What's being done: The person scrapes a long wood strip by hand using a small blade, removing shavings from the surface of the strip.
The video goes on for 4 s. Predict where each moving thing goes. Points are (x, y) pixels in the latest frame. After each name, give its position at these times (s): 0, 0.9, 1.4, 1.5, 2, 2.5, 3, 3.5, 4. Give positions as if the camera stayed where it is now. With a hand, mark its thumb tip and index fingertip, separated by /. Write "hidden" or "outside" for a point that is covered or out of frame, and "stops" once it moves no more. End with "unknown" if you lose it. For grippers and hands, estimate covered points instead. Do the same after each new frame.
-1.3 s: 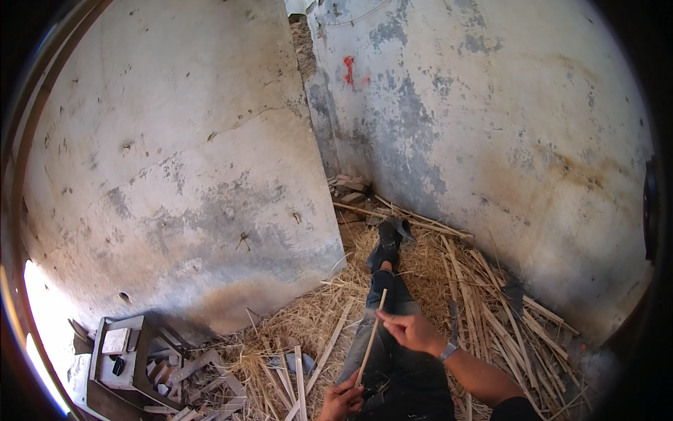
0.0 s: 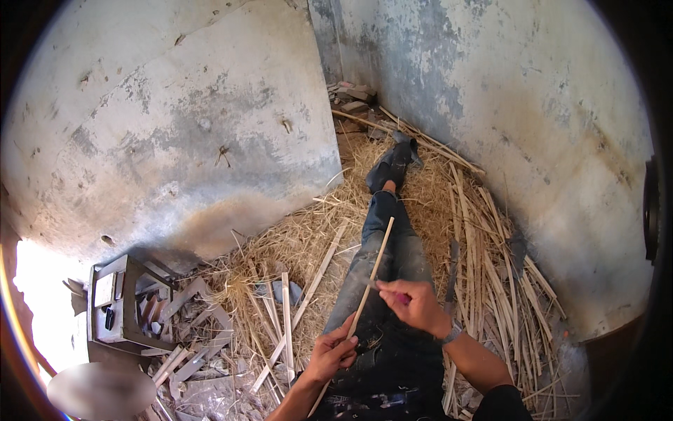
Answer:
long thin wood strip: (361, 307) (358, 301) (365, 288) (362, 290) (364, 286) (369, 299) (376, 297) (366, 294) (366, 292)
small knife with pink handle: (385, 290) (387, 260) (348, 306) (381, 260) (387, 268) (427, 195) (445, 207) (381, 256) (389, 204)
right hand: (382, 299)/(377, 289) (392, 270)/(389, 262) (369, 318)/(363, 309) (384, 276)/(377, 264) (393, 281)/(389, 270) (434, 208)/(431, 207) (457, 218)/(455, 220) (389, 260)/(403, 269) (401, 216)/(415, 228)

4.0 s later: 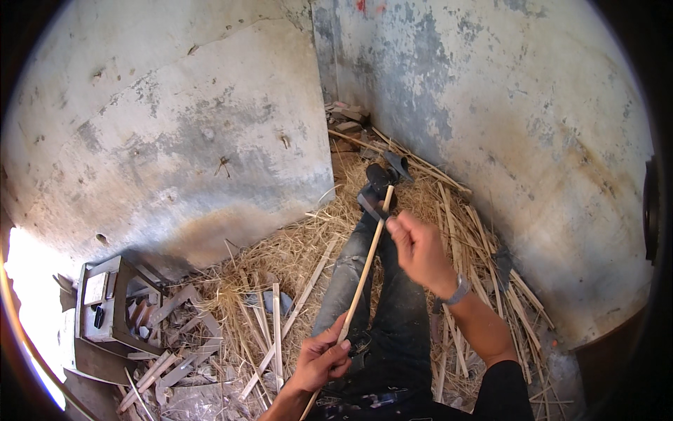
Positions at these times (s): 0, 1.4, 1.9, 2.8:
long thin wood strip: (357, 296) (364, 290) (358, 277) (351, 274)
small knife with pink handle: (381, 216) (403, 195) (361, 258) (343, 269)
left hand: (348, 345)/(350, 312) (357, 325)/(367, 314) (352, 308)/(363, 297) (338, 307)/(355, 288)
right hand: (390, 226)/(403, 237) (408, 208)/(416, 222) (369, 268)/(378, 274) (357, 276)/(370, 279)

